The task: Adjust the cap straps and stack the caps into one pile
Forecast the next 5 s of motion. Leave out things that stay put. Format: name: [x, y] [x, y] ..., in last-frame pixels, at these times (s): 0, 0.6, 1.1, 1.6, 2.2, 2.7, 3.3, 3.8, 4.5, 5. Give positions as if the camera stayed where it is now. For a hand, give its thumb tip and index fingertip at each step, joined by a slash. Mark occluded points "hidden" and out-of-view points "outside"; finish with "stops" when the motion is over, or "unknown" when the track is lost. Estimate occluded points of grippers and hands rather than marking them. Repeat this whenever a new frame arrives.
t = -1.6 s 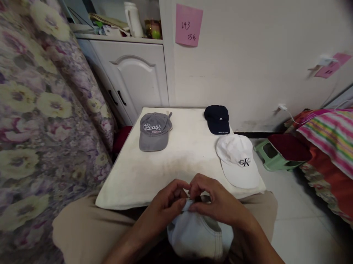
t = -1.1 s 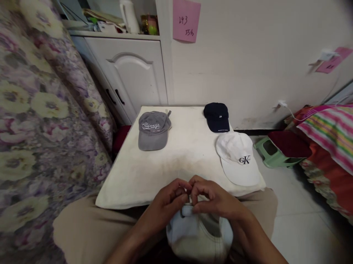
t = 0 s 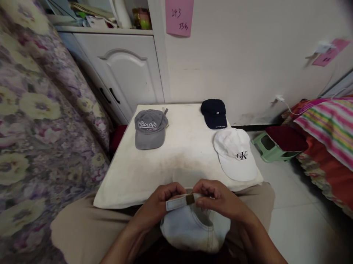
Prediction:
light blue polo cap: [195, 226] [201, 223] [200, 227] [198, 227] [197, 216] [194, 213] [190, 213] [191, 212] [190, 211] [192, 205]
left hand: [188, 197]/[185, 203] [194, 200]/[186, 209] [199, 200]/[194, 207] [200, 202]/[195, 207] [190, 188]/[190, 196] [188, 190]/[184, 194] [182, 188]/[180, 192] [181, 186]/[181, 195] [176, 182]/[175, 190] [151, 174]/[164, 173]
right hand: [196, 204]/[195, 200] [201, 195]/[200, 190] [195, 207]/[195, 191] [189, 205]/[191, 203] [206, 174]/[208, 178] [196, 181]/[193, 178] [190, 181]/[192, 187] [203, 172]/[205, 179] [215, 210]/[201, 193] [224, 182]/[218, 181]

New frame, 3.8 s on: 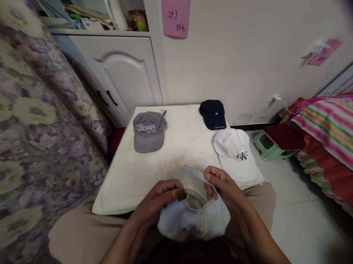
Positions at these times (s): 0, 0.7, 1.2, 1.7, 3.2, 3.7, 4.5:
light blue polo cap: [194, 217] [192, 216] [194, 210] [186, 188] [187, 174] [191, 175] [188, 172]
left hand: [182, 191]/[183, 199] [177, 187]/[176, 194] [152, 180]/[165, 178] [158, 166]/[159, 165] [168, 160]/[174, 158] [178, 187]/[179, 178] [176, 194]/[178, 176]
right hand: [204, 175]/[206, 182] [218, 213]/[203, 196] [226, 185]/[220, 184] [226, 169]/[203, 160] [203, 148]/[195, 148] [212, 147]/[200, 147] [209, 149]/[197, 149]

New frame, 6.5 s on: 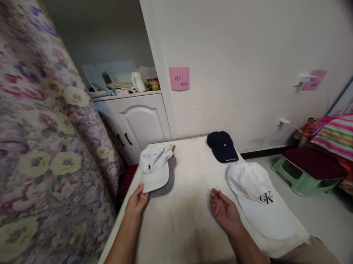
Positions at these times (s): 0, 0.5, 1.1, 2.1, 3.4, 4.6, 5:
light blue polo cap: [155, 166] [158, 170] stops
left hand: [143, 185]/[142, 175] [144, 190]/[143, 179] [147, 189]/[147, 185] [158, 181]/[146, 172] [158, 182]/[147, 173] [156, 181]/[146, 176] [156, 181]/[148, 177]
right hand: [217, 193]/[215, 190] [217, 193]/[214, 190] [216, 194]/[214, 191] [190, 173]/[189, 171] [177, 161]/[177, 163] [177, 163]/[179, 165] [173, 178]/[176, 175]

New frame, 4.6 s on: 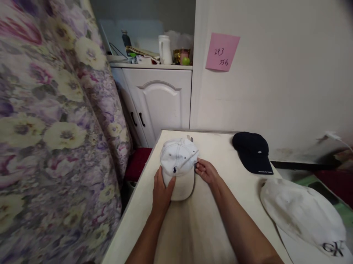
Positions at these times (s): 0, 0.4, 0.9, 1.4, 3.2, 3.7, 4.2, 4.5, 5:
white CK cap: [306, 224] [306, 224] [306, 224] [306, 224] [258, 228] outside outside outside outside
left hand: [172, 176]/[161, 167] [172, 175]/[162, 168] [160, 181]/[158, 172] [209, 244]/[207, 230] [224, 238]/[243, 233] outside outside outside outside
right hand: [197, 159]/[199, 162] [193, 176]/[196, 174] [202, 213]/[201, 211] [250, 263]/[247, 260] outside outside outside outside unknown

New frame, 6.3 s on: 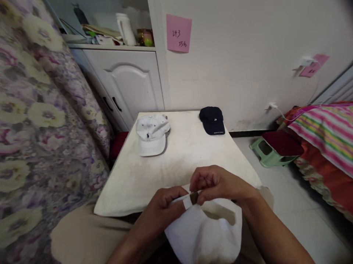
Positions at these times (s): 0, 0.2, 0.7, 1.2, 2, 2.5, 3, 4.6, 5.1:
white CK cap: [204, 229] [203, 228] [204, 229] [202, 234] [202, 228] [203, 230] [200, 224] [188, 199] [191, 198]
left hand: [192, 201]/[191, 209] [189, 200]/[188, 207] [190, 196]/[185, 204] [192, 195]/[191, 202] [187, 197]/[187, 202] [191, 203]/[192, 212] [181, 190]/[179, 195] [157, 177]/[161, 184] [166, 173]/[168, 170]
right hand: [199, 205]/[194, 192] [203, 202]/[195, 190] [195, 187]/[195, 181] [194, 191]/[187, 190] [198, 199]/[195, 198] [195, 198]/[199, 203] [226, 173]/[218, 177] [211, 168]/[195, 178] [209, 164]/[200, 166]

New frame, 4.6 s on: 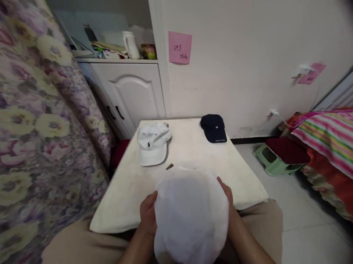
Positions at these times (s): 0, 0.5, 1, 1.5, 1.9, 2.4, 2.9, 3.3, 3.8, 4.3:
white CK cap: [191, 215] [195, 214] [192, 205] [194, 209] [190, 210] [190, 198] [193, 191] [186, 171] [148, 120] [150, 142]
left hand: [158, 190]/[162, 198] [167, 185]/[170, 183] [168, 174]/[175, 170] [165, 175]/[173, 170] [162, 174]/[169, 170] [172, 184]/[175, 179] [180, 205]/[183, 192] [175, 187]/[177, 171] [138, 134]/[136, 127] [140, 156]/[136, 146]
right hand: [214, 181]/[198, 191] [213, 176]/[203, 177] [214, 185]/[205, 183] [213, 187]/[204, 186] [214, 200]/[205, 191] [210, 200]/[202, 185] [212, 194]/[206, 179] [214, 194]/[205, 185] [205, 195]/[201, 190] [204, 195]/[200, 192]

